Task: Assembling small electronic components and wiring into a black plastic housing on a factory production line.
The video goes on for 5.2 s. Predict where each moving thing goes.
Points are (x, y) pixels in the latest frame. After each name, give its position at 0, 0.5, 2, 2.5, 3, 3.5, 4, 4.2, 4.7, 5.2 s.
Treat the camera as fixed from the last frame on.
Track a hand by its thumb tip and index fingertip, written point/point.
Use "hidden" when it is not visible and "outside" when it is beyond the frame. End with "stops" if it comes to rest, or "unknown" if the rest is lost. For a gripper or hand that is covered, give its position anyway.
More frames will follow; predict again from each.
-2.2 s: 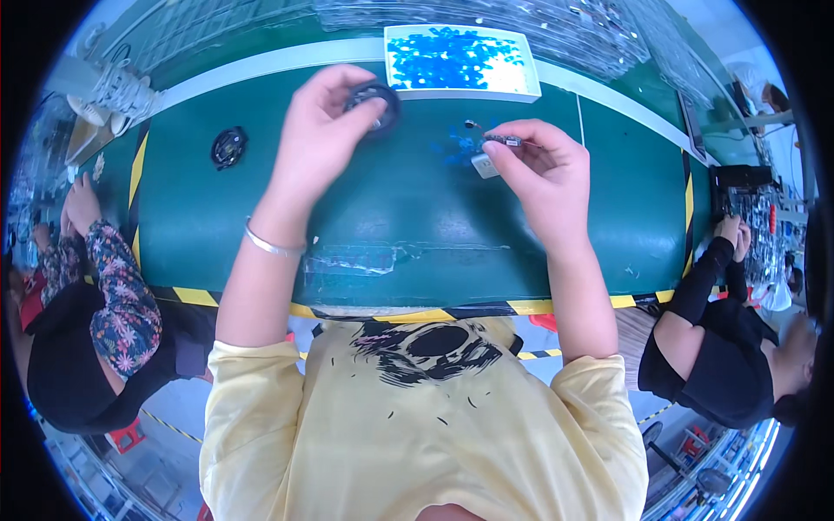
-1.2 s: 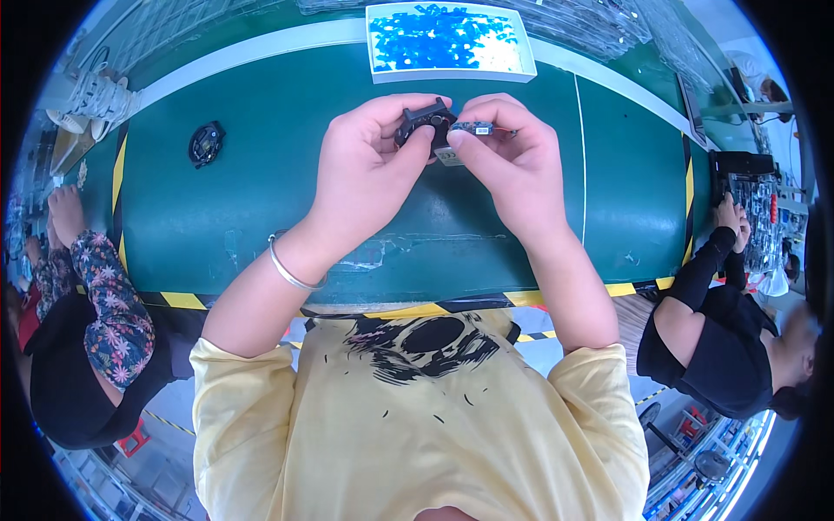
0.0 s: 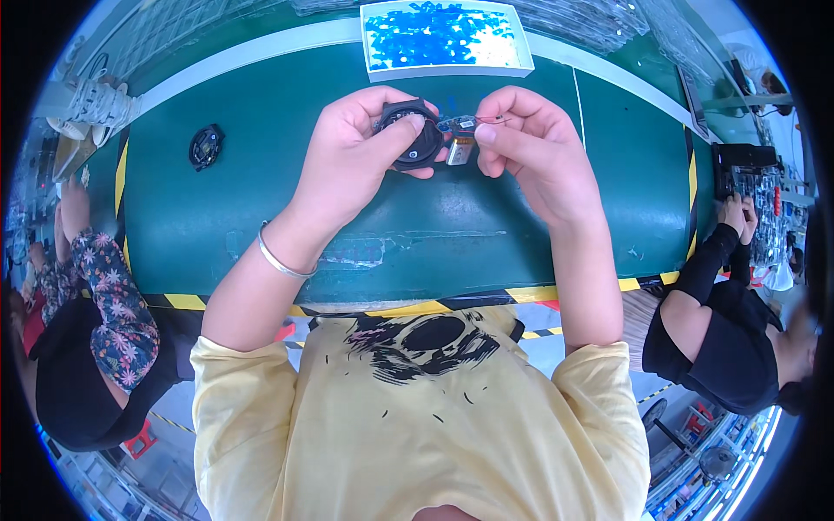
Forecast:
black round watch housing: (408, 134) (421, 165) (426, 146) (437, 145) (427, 148) (430, 161) (614, 177) (663, 158) stops
small circuit board with battery and wires: (460, 126) (459, 110) (438, 100) (466, 106) (451, 108) (448, 114) (642, 170) hidden hidden hidden
left hand: (418, 113)/(435, 114) (443, 134)/(454, 125) (428, 135)/(446, 118) (437, 142)/(457, 113) (425, 133)/(441, 114) (429, 136)/(445, 137) (400, 134)/(412, 94) outside outside outside
right hand: (483, 129)/(480, 118) (482, 107)/(475, 89) (467, 132)/(470, 118) (460, 139)/(463, 126) (449, 133)/(452, 125) (449, 130)/(454, 108) (638, 173)/(642, 163) (653, 98)/(663, 76) outside outside

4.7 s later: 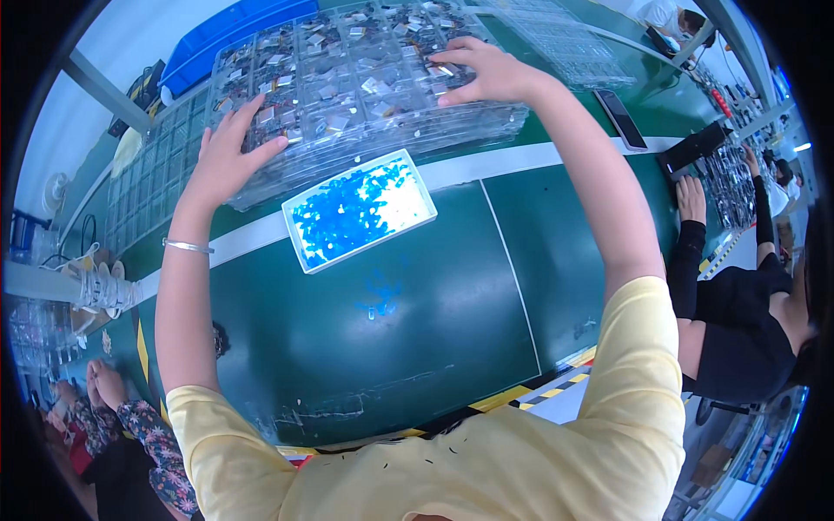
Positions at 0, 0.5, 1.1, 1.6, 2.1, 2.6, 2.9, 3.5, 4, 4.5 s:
small circuit board with battery and wires: hidden hidden hidden hidden (428, 175) (428, 175) (428, 175) (445, 174) (389, 304) (371, 334)
bunch of circuit boards with batteries: (265, 120) (265, 113) (235, 110) (194, 146) (222, 157) (200, 178) (335, 330) (347, 369) stops
bunch of circuit boards with batteries: (450, 74) (469, 76) (479, 78) (477, 89) (481, 84) (518, 68) (408, 313) (428, 347) stops
left hand: (284, 142)/(262, 98) (272, 119)/(272, 106) (225, 103)/(232, 101) (175, 129)/(202, 112) (233, 166)/(223, 159) (220, 169)/(212, 165) (351, 345)/(341, 332) (223, 305)/(188, 281) (297, 319)/(285, 280) (368, 327)/(371, 316)
right hand: (445, 103)/(438, 58) (465, 88)/(450, 71) (490, 91)/(460, 69) (489, 93)/(464, 80) (457, 82)/(479, 81) (504, 20)/(510, 43) (392, 331)/(407, 323) (451, 181)/(453, 172) (401, 270)/(393, 254) (364, 314)/(355, 308)

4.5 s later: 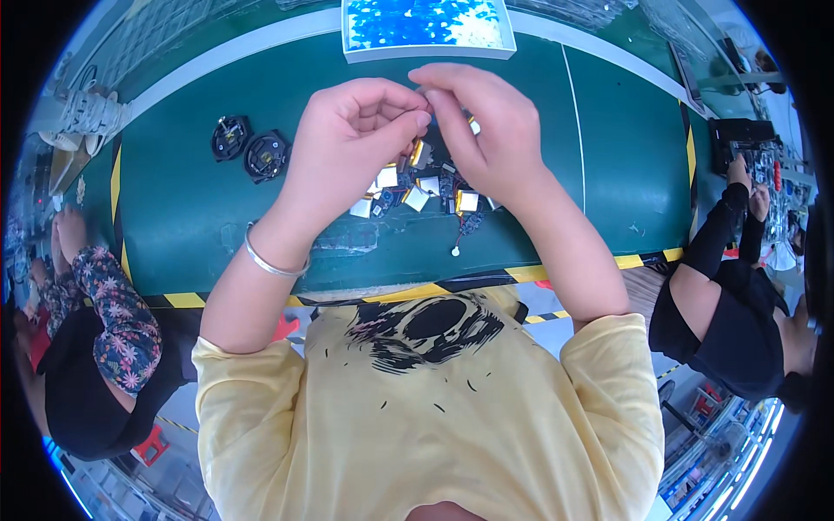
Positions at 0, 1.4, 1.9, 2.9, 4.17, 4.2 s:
black round watch housing: (267, 155) (267, 155) (300, 119) (394, 101) (383, 108) (382, 108)
small circuit board with battery and wires: (422, 130) (414, 101) (445, 92) (449, 104) (431, 99) (429, 97)
left hand: (421, 121)/(428, 111) (376, 78)/(389, 72) (298, 134)/(284, 118) (396, 96)/(405, 74) (393, 86)/(406, 83) (392, 87)/(405, 83)
right hand: (425, 99)/(419, 85) (430, 106)/(431, 88) (439, 103)/(446, 91) (428, 108)/(441, 99) (414, 105)/(427, 100) (415, 106)/(426, 99)

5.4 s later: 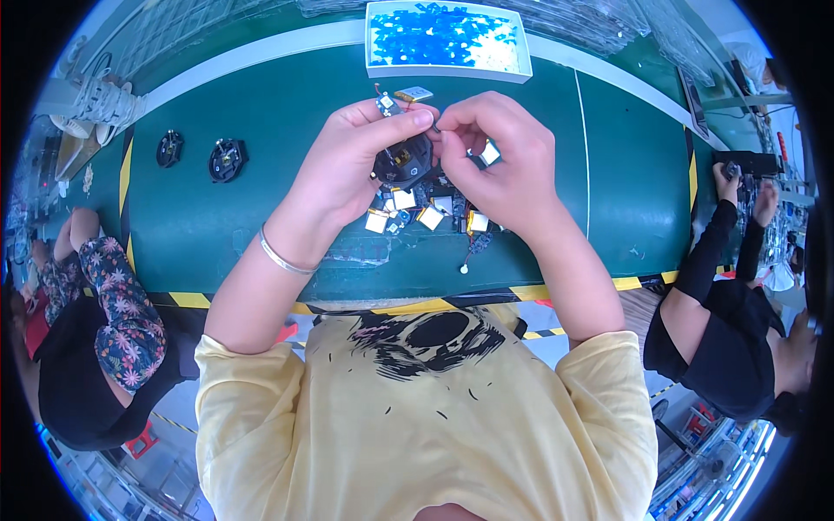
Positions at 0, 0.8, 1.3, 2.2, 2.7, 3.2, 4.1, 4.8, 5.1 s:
black round watch housing: (403, 155) (403, 155) (436, 142) (419, 144) (425, 154) (653, 155) (653, 155) hidden hidden
small circuit board with battery and wires: (388, 104) (389, 102) (440, 90) (413, 93) (441, 101) hidden hidden hidden hidden
small circuit board with battery and wires: (485, 150) (485, 150) (485, 150) (485, 150) (485, 150) (485, 150) (483, 144) (448, 141) (456, 151)
left hand: (424, 112)/(432, 113) (423, 111)/(432, 111) (432, 133)/(447, 104) (422, 119)/(431, 109) (445, 137)/(452, 126) (433, 136)/(437, 118) (445, 149)/(446, 123) (448, 143)/(455, 135) (450, 144)/(460, 145)
right hand: (446, 135)/(449, 127) (438, 132)/(444, 116) (457, 131)/(463, 119) (474, 117)/(471, 108) (445, 113)/(444, 109) (659, 128)/(673, 125) (479, 130)/(482, 123) (463, 126)/(465, 106) (460, 120)/(457, 105)

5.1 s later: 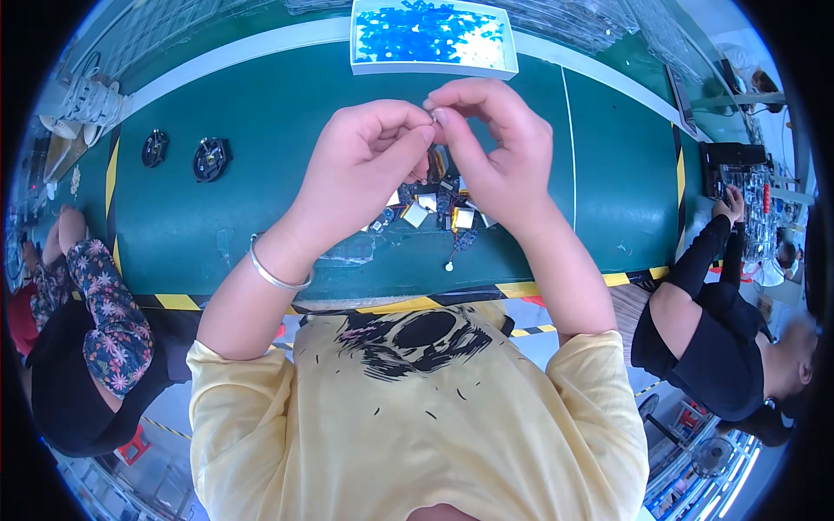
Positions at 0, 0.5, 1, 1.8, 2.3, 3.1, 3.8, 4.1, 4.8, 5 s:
black round watch housing: (210, 159) (210, 159) (210, 159) (283, 120) (390, 115) (392, 115) (394, 118) (380, 118) (391, 137) (400, 148)
small circuit board with battery and wires: (434, 146) (426, 144) (414, 126) (424, 118) (418, 124) (425, 123) (422, 118) (413, 121) (433, 111) (433, 109)
left hand: (430, 140)/(441, 141) (421, 133)/(424, 128) (408, 114)/(426, 109) (296, 112)/(291, 102) (395, 107)/(415, 76) (399, 113)/(416, 87) (408, 109)/(420, 92) (396, 102)/(406, 100) (391, 114)/(419, 101) (400, 124)/(424, 108)
right hand: (440, 115)/(437, 100) (434, 126)/(441, 114) (495, 72)/(493, 52) (443, 119)/(449, 107) (423, 133)/(432, 123) (430, 130)/(439, 128) (430, 116)/(431, 124) (418, 122)/(427, 129) (445, 128)/(442, 124) (456, 111)/(445, 97)

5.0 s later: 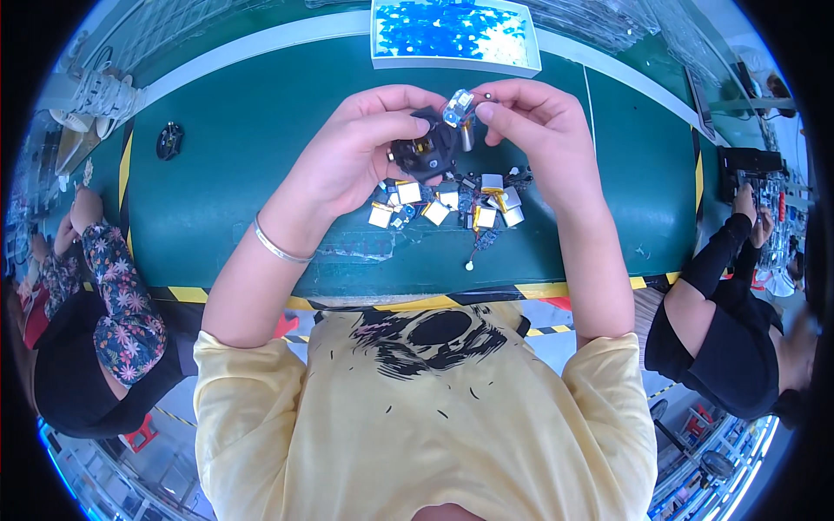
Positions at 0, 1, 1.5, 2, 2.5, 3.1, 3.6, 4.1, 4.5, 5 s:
black round watch housing: (424, 145) (405, 150) (411, 150) (405, 146) (433, 136) (432, 132) (425, 141) (436, 153) (626, 142) (646, 151)
small circuit board with battery and wires: (459, 107) (413, 95) (419, 94) (406, 87) (454, 87) (455, 93) (438, 88) (459, 99) (643, 128) (656, 133)
left hand: (424, 120)/(448, 105) (434, 104)/(443, 116) (441, 109)/(445, 117) (430, 101)/(435, 107) (433, 126)/(449, 97) (444, 141)/(453, 101) (427, 118)/(447, 102) (447, 130)/(461, 123) (406, 167)/(424, 151) (400, 161)/(401, 146)
right hand: (480, 109)/(469, 95) (460, 119)/(463, 114) (467, 120)/(474, 112) (451, 130)/(460, 108) (458, 128)/(463, 118) (453, 124)/(466, 108) (474, 110)/(477, 106) (470, 96)/(468, 89) (648, 115)/(653, 110) (456, 203)/(462, 197)

